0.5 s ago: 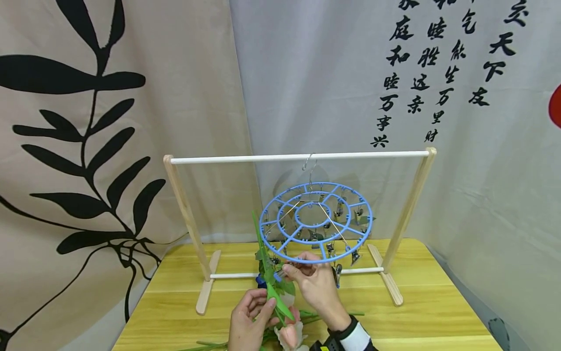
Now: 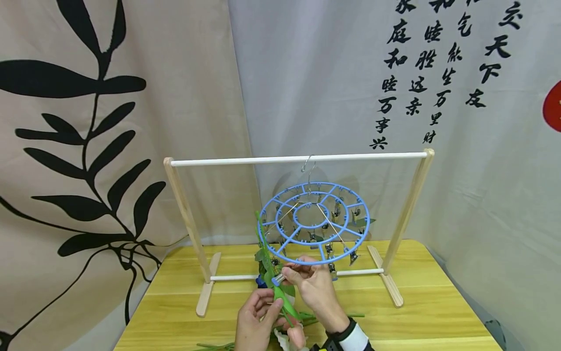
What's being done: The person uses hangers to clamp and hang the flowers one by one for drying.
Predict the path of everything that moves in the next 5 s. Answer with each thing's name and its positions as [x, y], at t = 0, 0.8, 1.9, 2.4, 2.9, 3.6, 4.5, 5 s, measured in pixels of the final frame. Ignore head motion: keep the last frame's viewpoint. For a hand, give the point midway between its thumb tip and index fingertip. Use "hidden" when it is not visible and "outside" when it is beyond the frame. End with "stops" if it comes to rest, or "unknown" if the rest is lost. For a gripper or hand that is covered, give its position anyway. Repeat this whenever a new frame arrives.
pink tulip with green stem: [276, 290] [282, 296] [268, 287] [258, 275] [258, 266] [251, 258] [265, 260] [295, 272]
yellow tulip with green stem: hidden hidden [314, 316] [314, 316] [312, 317] [312, 319] [309, 298] [303, 301]
left hand: [277, 295] [279, 295] [260, 285] [251, 276] [247, 267] [242, 261] [248, 262] [248, 269]
right hand: [279, 269] [276, 270] [278, 300] [306, 305] [320, 320] [323, 321] [337, 303] [329, 302]

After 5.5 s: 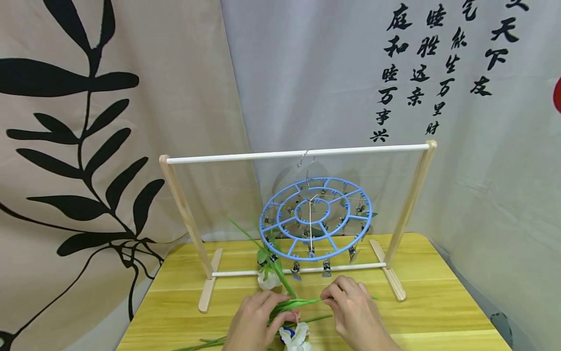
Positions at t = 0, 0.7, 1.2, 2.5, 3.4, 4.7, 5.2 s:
yellow tulip with green stem: [302, 302] [295, 307] [276, 306] [269, 298] stops
left hand: [289, 307] [279, 314] [270, 314] [269, 308] [274, 304] stops
right hand: [319, 299] [316, 296] [331, 277] [307, 273] [286, 272] [279, 265] [279, 265]

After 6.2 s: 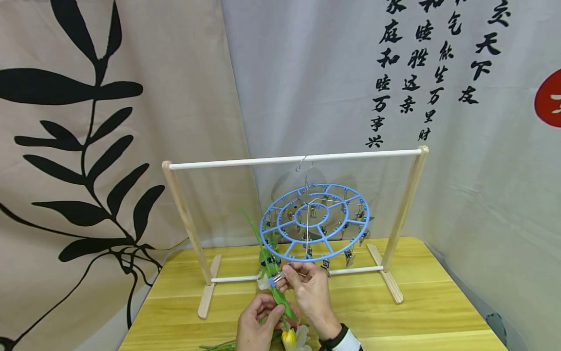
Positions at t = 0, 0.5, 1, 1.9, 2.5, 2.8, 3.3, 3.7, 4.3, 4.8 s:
yellow tulip with green stem: [277, 294] [278, 294] [280, 293] [279, 294] [262, 287] [254, 281] [250, 272] [248, 267] [249, 264] [255, 265]
left hand: [280, 303] [280, 300] [280, 298] [273, 293] [260, 287] [253, 281] [248, 271] [244, 264] [246, 263] [251, 266]
right hand: [279, 267] [278, 267] [278, 265] [277, 271] [279, 294] [288, 298] [309, 302] [315, 308] [311, 322] [295, 323]

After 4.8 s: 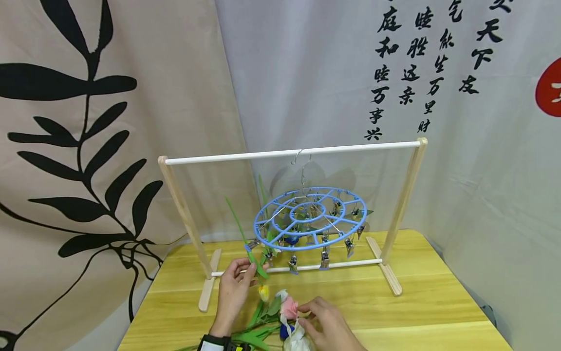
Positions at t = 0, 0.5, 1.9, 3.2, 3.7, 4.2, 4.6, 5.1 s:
yellow tulip with green stem: [252, 259] [278, 272] stops
white iris with thin stem: [296, 336] [297, 336] [294, 343] [296, 321] [295, 320] [296, 313] stops
left hand: [250, 261] [255, 275] [255, 301] [274, 298] [274, 297] [273, 295] [277, 289] [278, 286]
right hand: [294, 317] [278, 327] [289, 327] [283, 309] [283, 307] [299, 272] [290, 268] [284, 265]

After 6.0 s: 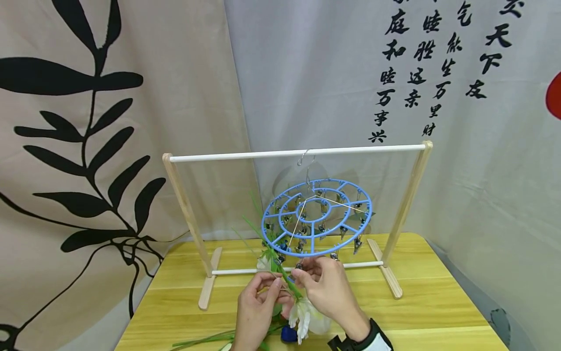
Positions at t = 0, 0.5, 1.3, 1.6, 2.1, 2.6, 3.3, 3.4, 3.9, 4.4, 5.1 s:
white iris with thin stem: [300, 308] [308, 308] [308, 307] [308, 307] [311, 305] [308, 302] [286, 292] [282, 290] [269, 280] [262, 274] [278, 268]
left hand: [278, 277] [282, 276] [282, 275] [282, 275] [283, 275] [275, 273] [252, 262] [248, 260] [237, 253] [240, 247] [247, 250]
right hand: [289, 271] [292, 272] [290, 273] [290, 274] [288, 268] [295, 277] [314, 295] [313, 299] [307, 314] [288, 326] [293, 338]

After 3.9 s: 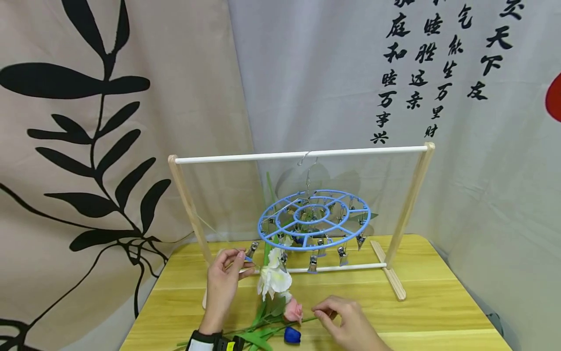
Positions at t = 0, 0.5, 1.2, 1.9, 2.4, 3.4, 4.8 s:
white iris with thin stem: [272, 275] [265, 269] [281, 264] [307, 285] stops
dark blue flower with green stem: [292, 335] [292, 335] [292, 335] [292, 335] [290, 334] [292, 333] [323, 332]
left hand: [241, 253] [243, 247] [251, 250] [271, 308] [272, 335] [279, 328] [252, 319]
right hand: [310, 313] [290, 326] [295, 338] [302, 339] [294, 332] [284, 328] [309, 329]

